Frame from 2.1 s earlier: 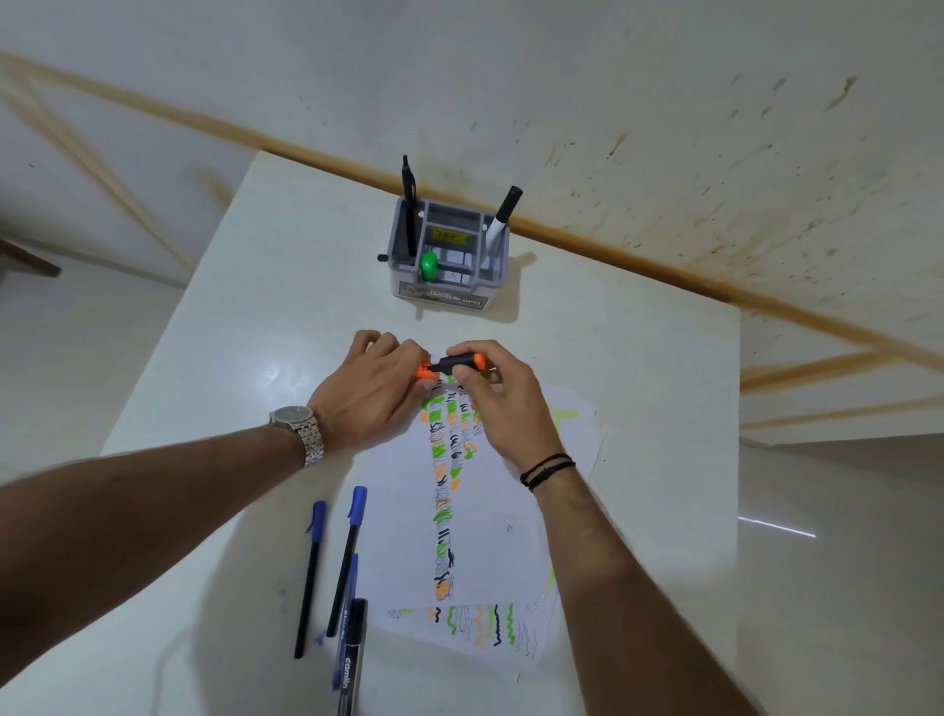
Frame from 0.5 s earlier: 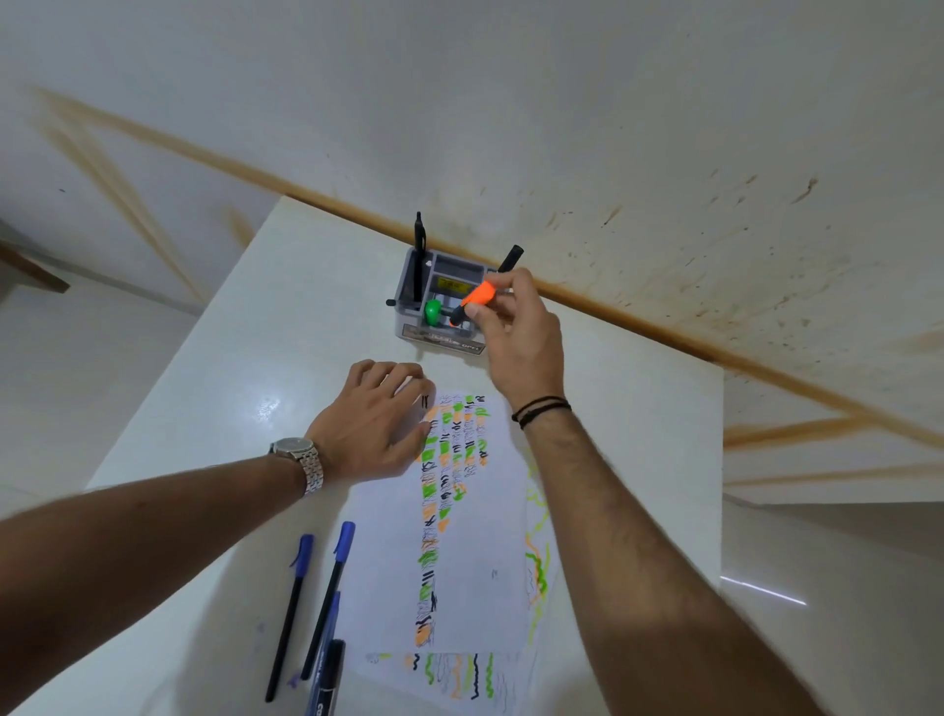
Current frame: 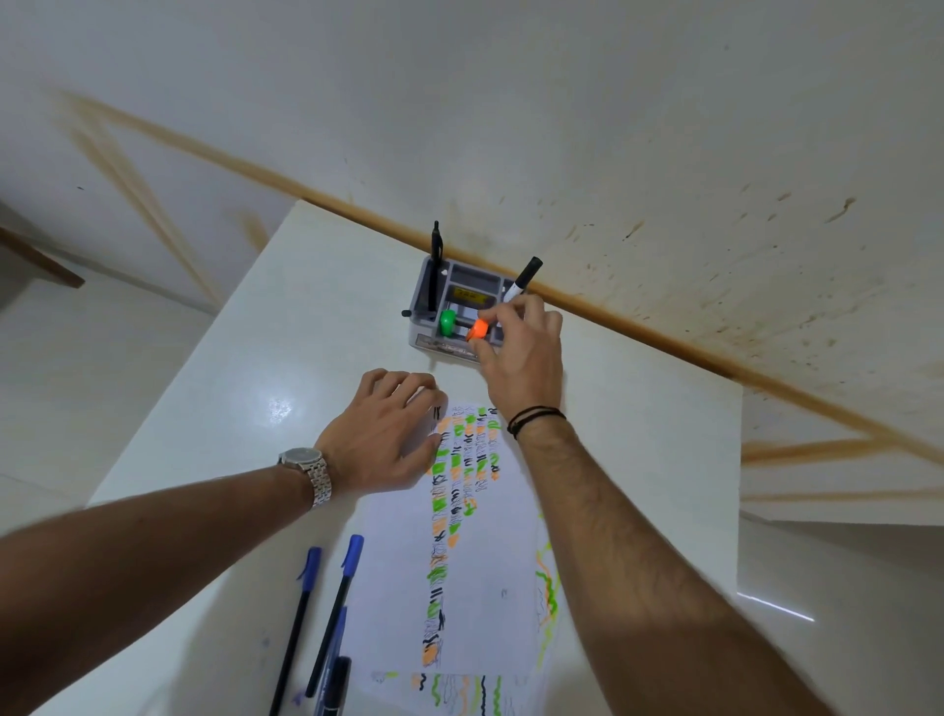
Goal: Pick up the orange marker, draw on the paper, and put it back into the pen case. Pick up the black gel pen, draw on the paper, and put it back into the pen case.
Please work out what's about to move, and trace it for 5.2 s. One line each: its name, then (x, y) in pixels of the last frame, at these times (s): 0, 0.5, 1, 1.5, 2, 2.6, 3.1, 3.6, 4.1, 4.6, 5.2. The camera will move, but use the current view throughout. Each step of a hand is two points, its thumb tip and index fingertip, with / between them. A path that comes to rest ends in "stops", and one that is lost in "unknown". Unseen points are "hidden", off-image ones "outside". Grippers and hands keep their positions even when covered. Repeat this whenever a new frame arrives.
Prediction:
black gel pen with blue cap: (335, 614) (335, 614) (391, 545) (466, 441) (539, 426) (552, 495) (551, 497) (547, 502) (549, 505) (550, 507) (578, 460)
left hand: (438, 435)/(439, 408) (421, 426)/(434, 409) (421, 423)/(435, 409) (438, 437)/(439, 421) (440, 423)/(419, 430) (439, 420)/(420, 425) (437, 420)/(418, 426) (438, 420)/(417, 427) (438, 419)/(417, 427) (435, 415)/(418, 422) (472, 427)/(446, 431)
right hand: (472, 341)/(484, 318) (388, 490)/(412, 504) (398, 503)/(412, 512) (460, 439)/(459, 444) (546, 434)/(526, 401) (521, 458)/(509, 465) (510, 466)/(522, 497) (510, 466)/(524, 497) (517, 468)/(529, 498) (514, 461)/(526, 480) (564, 447)/(526, 440)

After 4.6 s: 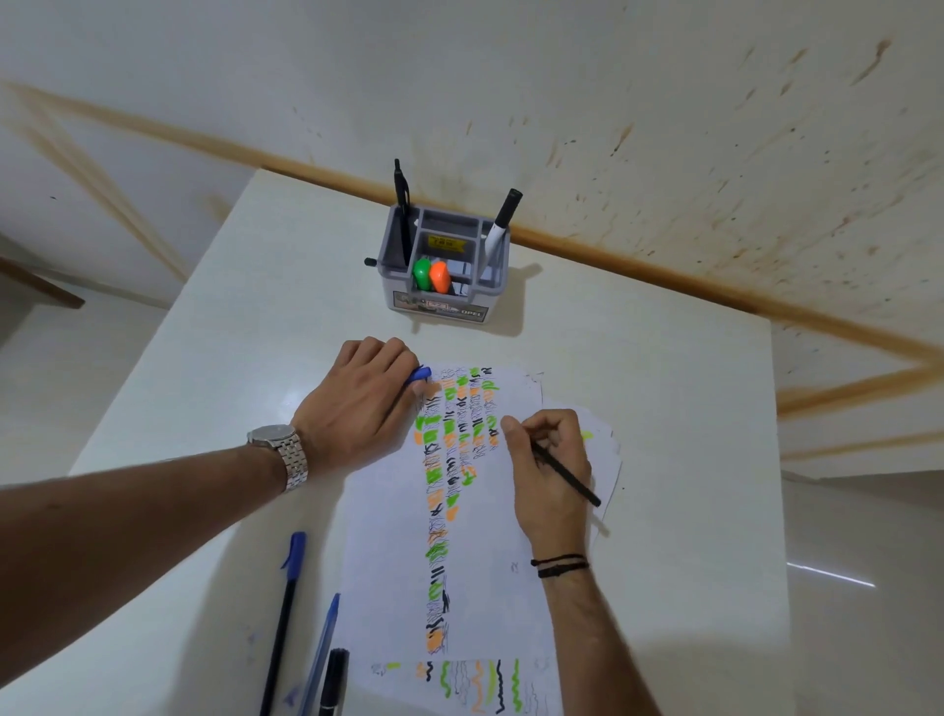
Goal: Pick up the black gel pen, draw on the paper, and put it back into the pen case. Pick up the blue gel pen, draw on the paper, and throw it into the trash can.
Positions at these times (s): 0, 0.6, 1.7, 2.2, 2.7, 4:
black gel pen with blue cap: (558, 466) (572, 394) hidden (588, 507) (535, 167) (484, 214)
left hand: (419, 376)/(403, 388) (448, 372)/(425, 386) unknown
right hand: (512, 420)/(528, 439) (554, 380)/(511, 380) unknown

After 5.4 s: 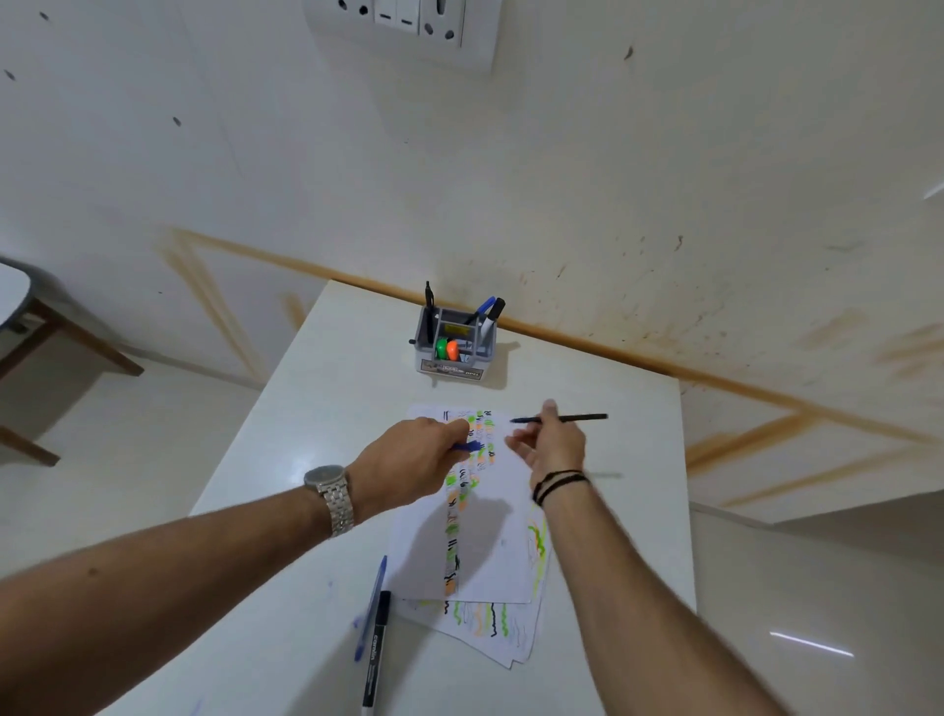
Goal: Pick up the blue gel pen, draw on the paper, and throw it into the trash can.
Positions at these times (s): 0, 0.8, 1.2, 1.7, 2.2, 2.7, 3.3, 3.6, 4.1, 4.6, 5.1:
black gel pen with blue cap: (559, 418) (533, 479) (526, 485) (529, 484) (537, 480) (541, 428) (589, 302) (571, 259) (464, 299) (464, 270) (460, 295)
left hand: (462, 446)/(448, 446) (447, 444)/(441, 442) (443, 441)/(439, 440) (443, 442)/(439, 441) (443, 440)/(441, 441) (464, 392)/(457, 400) (494, 260)/(509, 259) (506, 247)/(500, 259) (450, 282)/(438, 281) (400, 349)/(417, 319) (399, 345)/(420, 319)
right hand: (543, 400)/(533, 416) (504, 460)/(515, 473) (500, 467)/(512, 479) (507, 468)/(519, 480) (511, 463)/(520, 475) (519, 414)/(497, 412) (579, 286)/(566, 293) (548, 239)/(550, 262) (451, 292)/(443, 281) (465, 255)/(460, 257) (455, 288)/(449, 289)

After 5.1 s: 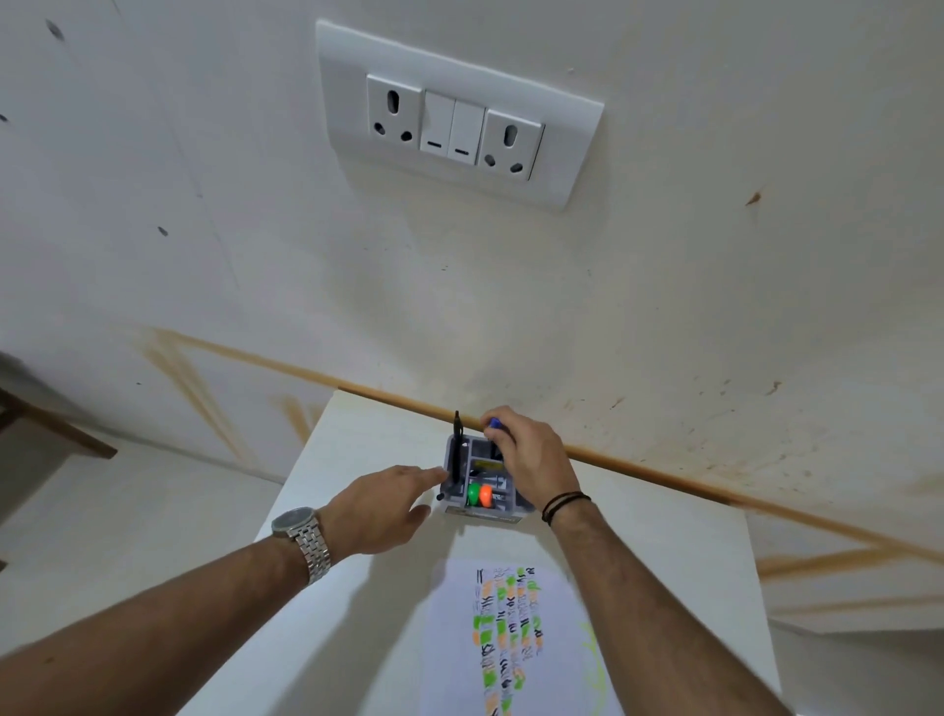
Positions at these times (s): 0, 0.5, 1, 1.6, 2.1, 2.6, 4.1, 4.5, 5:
black gel pen with blue cap: (496, 427) (471, 451) stops
translucent blue gel pen: outside outside outside outside (597, 684) (584, 675) outside outside outside
left hand: (422, 498)/(447, 459) (395, 546)/(404, 508) outside outside (493, 664)/(505, 622) (488, 665)/(504, 618) outside/(568, 656) outside/(768, 693) outside/(757, 610)
right hand: (493, 427)/(485, 426) (494, 465)/(490, 447) outside outside (560, 663)/(573, 685) (553, 655)/(574, 686) outside outside outside

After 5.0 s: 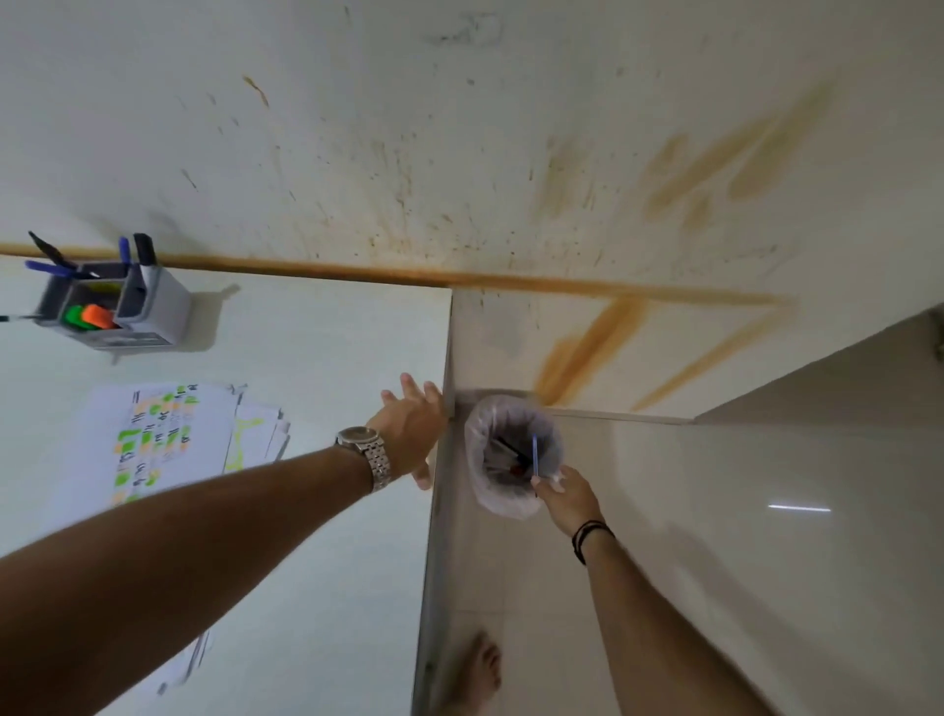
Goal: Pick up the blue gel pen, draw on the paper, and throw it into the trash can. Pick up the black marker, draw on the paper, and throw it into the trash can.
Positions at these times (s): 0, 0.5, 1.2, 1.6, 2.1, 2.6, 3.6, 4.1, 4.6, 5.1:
black marker with white barrel: (16, 693) (16, 693) (16, 693) (5, 696) (98, 447) (212, 406) (212, 472) (208, 474) (218, 460) outside
left hand: (431, 473)/(429, 375) (424, 484)/(426, 384) (23, 521)/(56, 507) (1, 538)/(37, 526) (13, 466)/(33, 473) (16, 447)/(9, 465) (134, 439)/(158, 419) (136, 437)/(160, 411) (118, 431)/(143, 411) outside
right hand: (536, 481)/(547, 477) (518, 508)/(508, 505) outside/(16, 660) outside (23, 448)/(47, 462) (147, 393)/(152, 393) (152, 462)/(170, 481) (152, 464)/(170, 484) (159, 442)/(173, 457) outside

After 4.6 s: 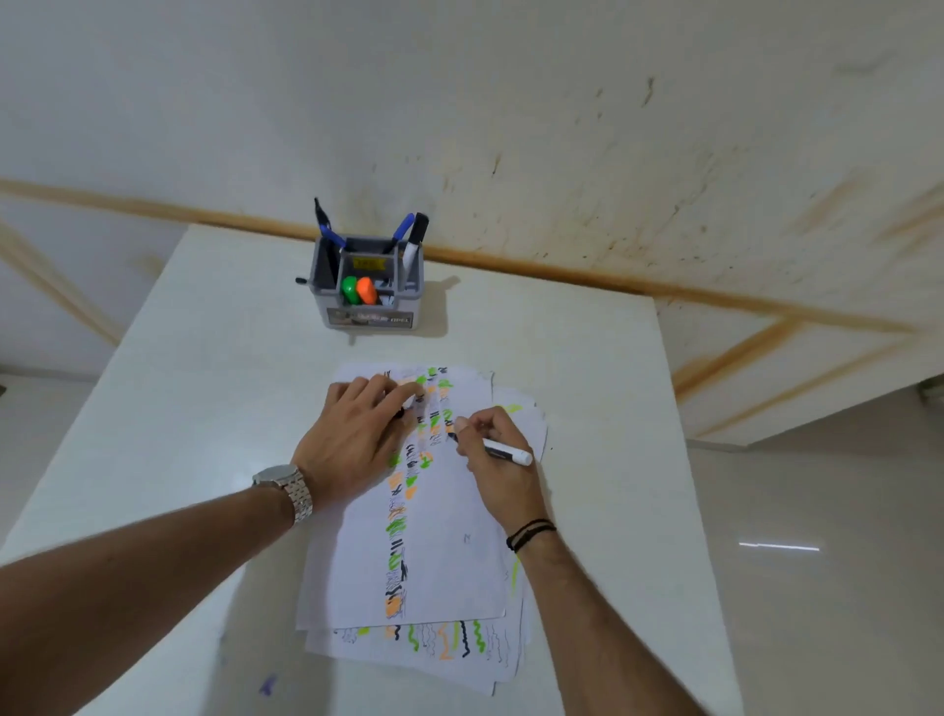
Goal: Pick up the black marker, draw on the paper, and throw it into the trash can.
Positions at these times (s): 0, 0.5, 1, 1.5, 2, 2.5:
black marker with white barrel: (491, 447) (536, 336) hidden hidden hidden outside
left hand: (404, 411)/(414, 394) (408, 329)/(389, 354) (537, 75)/(498, 163) unknown
right hand: (458, 423)/(466, 440) (491, 328)/(487, 339) outside/(730, 100) unknown

